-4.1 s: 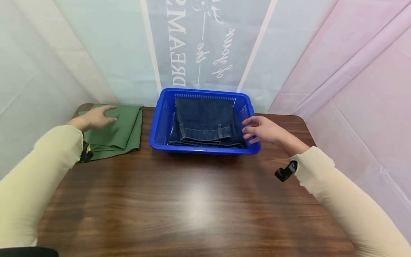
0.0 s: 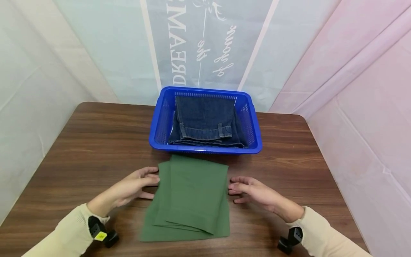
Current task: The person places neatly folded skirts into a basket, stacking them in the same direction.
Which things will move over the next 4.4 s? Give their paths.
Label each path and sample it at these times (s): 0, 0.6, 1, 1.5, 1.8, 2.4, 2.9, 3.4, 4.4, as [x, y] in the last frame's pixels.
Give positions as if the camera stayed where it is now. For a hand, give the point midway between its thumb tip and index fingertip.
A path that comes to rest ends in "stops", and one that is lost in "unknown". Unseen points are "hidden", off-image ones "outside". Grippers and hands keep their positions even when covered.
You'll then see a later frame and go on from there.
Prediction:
folded green skirt: [191, 197] [196, 201] [196, 201] [196, 199] [196, 199] [196, 197] [197, 185] [203, 138] hidden
left hand: [159, 176] [179, 184] [182, 183] [185, 185] [182, 183] [177, 182] [176, 166] [181, 123] unknown
right hand: [235, 185] [227, 185] [226, 181] [224, 184] [225, 184] [226, 182] [230, 167] [238, 126] unknown

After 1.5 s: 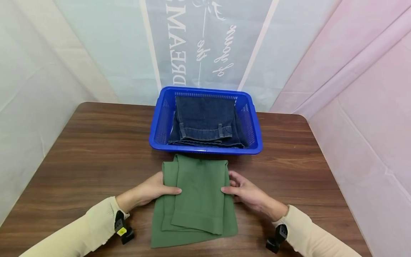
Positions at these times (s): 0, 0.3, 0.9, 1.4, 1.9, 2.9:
folded green skirt: [196, 199] [196, 199] [196, 198] [197, 185] [203, 138] hidden
left hand: [185, 186] [182, 183] [177, 182] [175, 167] [181, 123] unknown
right hand: [224, 184] [225, 185] [226, 183] [230, 168] [238, 127] unknown

